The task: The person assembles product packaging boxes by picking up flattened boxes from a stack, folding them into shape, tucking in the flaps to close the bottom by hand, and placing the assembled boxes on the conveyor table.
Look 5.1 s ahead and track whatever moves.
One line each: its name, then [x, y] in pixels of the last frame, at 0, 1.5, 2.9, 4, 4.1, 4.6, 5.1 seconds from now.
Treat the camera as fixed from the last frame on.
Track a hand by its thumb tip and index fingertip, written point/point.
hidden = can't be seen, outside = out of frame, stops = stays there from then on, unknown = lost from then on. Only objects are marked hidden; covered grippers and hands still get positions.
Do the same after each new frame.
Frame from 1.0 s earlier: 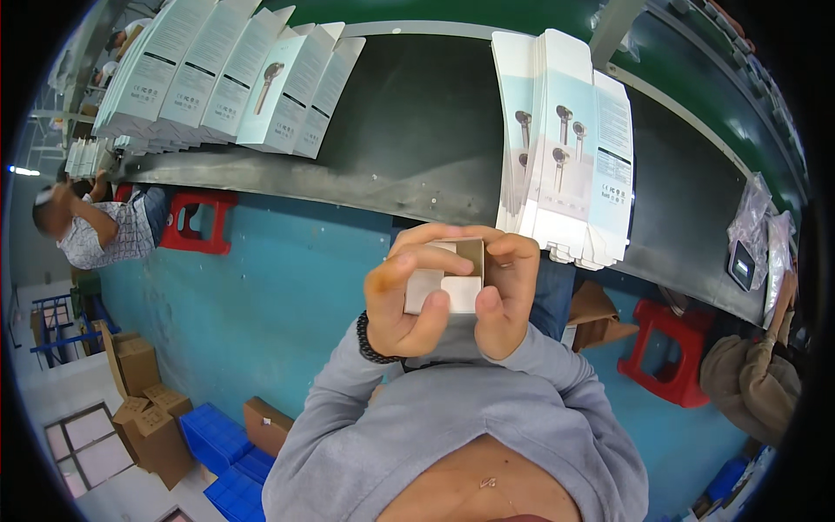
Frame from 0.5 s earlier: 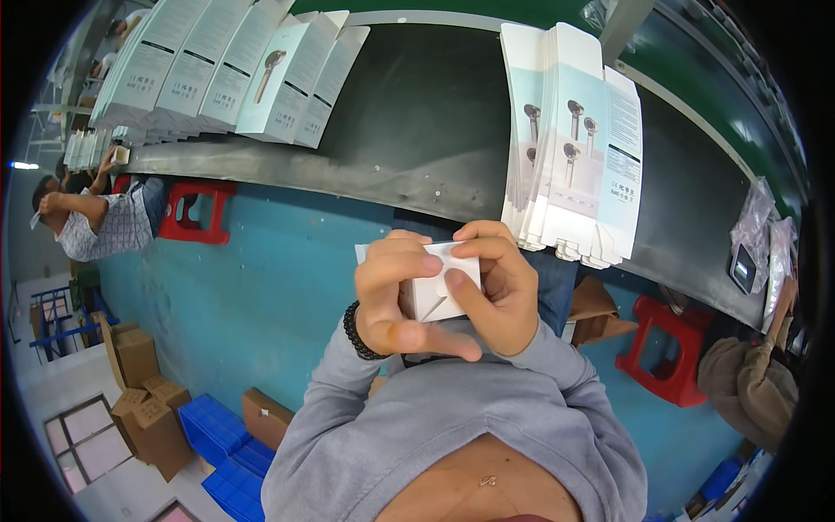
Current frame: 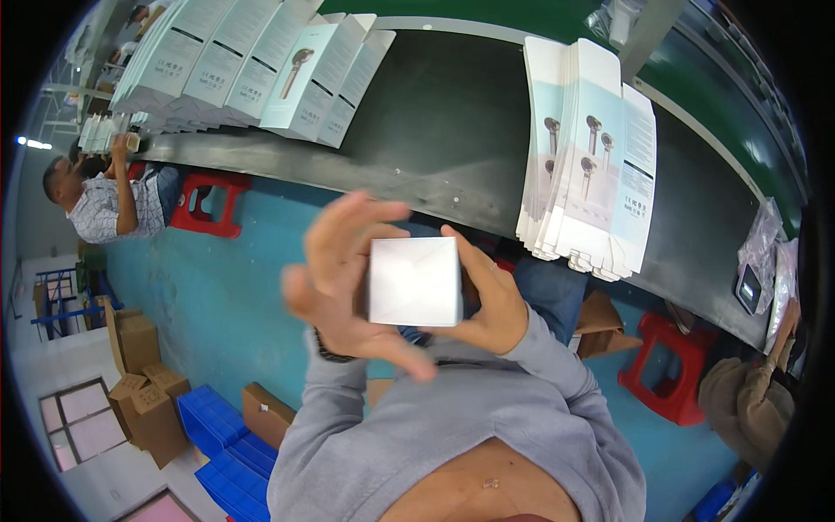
white and pale blue product box: [415, 281] [287, 60] stops
white and pale blue product box: [605, 157] [643, 146] [497, 274] [490, 292] [493, 290] [468, 235] [464, 226]
left hand: [421, 366]/[321, 267] [309, 116]/[204, 127] [470, 326]/[514, 232] [473, 340]/[540, 275] [474, 335]/[536, 264] [483, 249]/[382, 166] [410, 242]/[317, 197]
right hand: [428, 326]/[445, 229] [607, 293]/[627, 268] [583, 285]/[551, 247] [537, 298]/[546, 270] [539, 295]/[548, 252] [494, 266]/[510, 247] [493, 265]/[500, 259]

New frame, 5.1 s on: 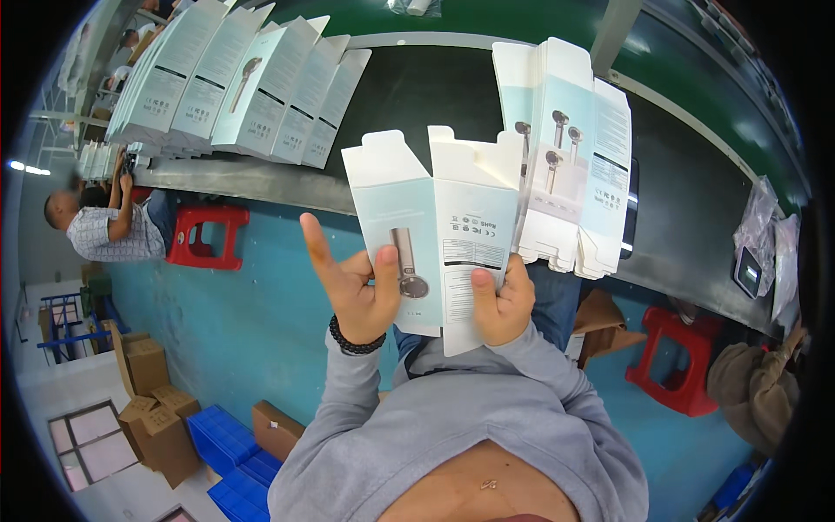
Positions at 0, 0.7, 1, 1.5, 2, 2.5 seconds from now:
white and pale blue product box: [437, 238] [426, 266] [435, 272] [451, 277] [435, 291] [431, 291]
left hand: [387, 257]/[296, 222] [421, 344]/[363, 246] [436, 349]/[440, 248] [456, 290]/[386, 244] [467, 346]/[352, 286] [477, 366]/[404, 304]
right hand: [471, 273]/[480, 266] [431, 322]/[464, 212] [433, 326]/[471, 231] [494, 295]/[495, 243] [457, 292]/[452, 284] [450, 288]/[459, 262]

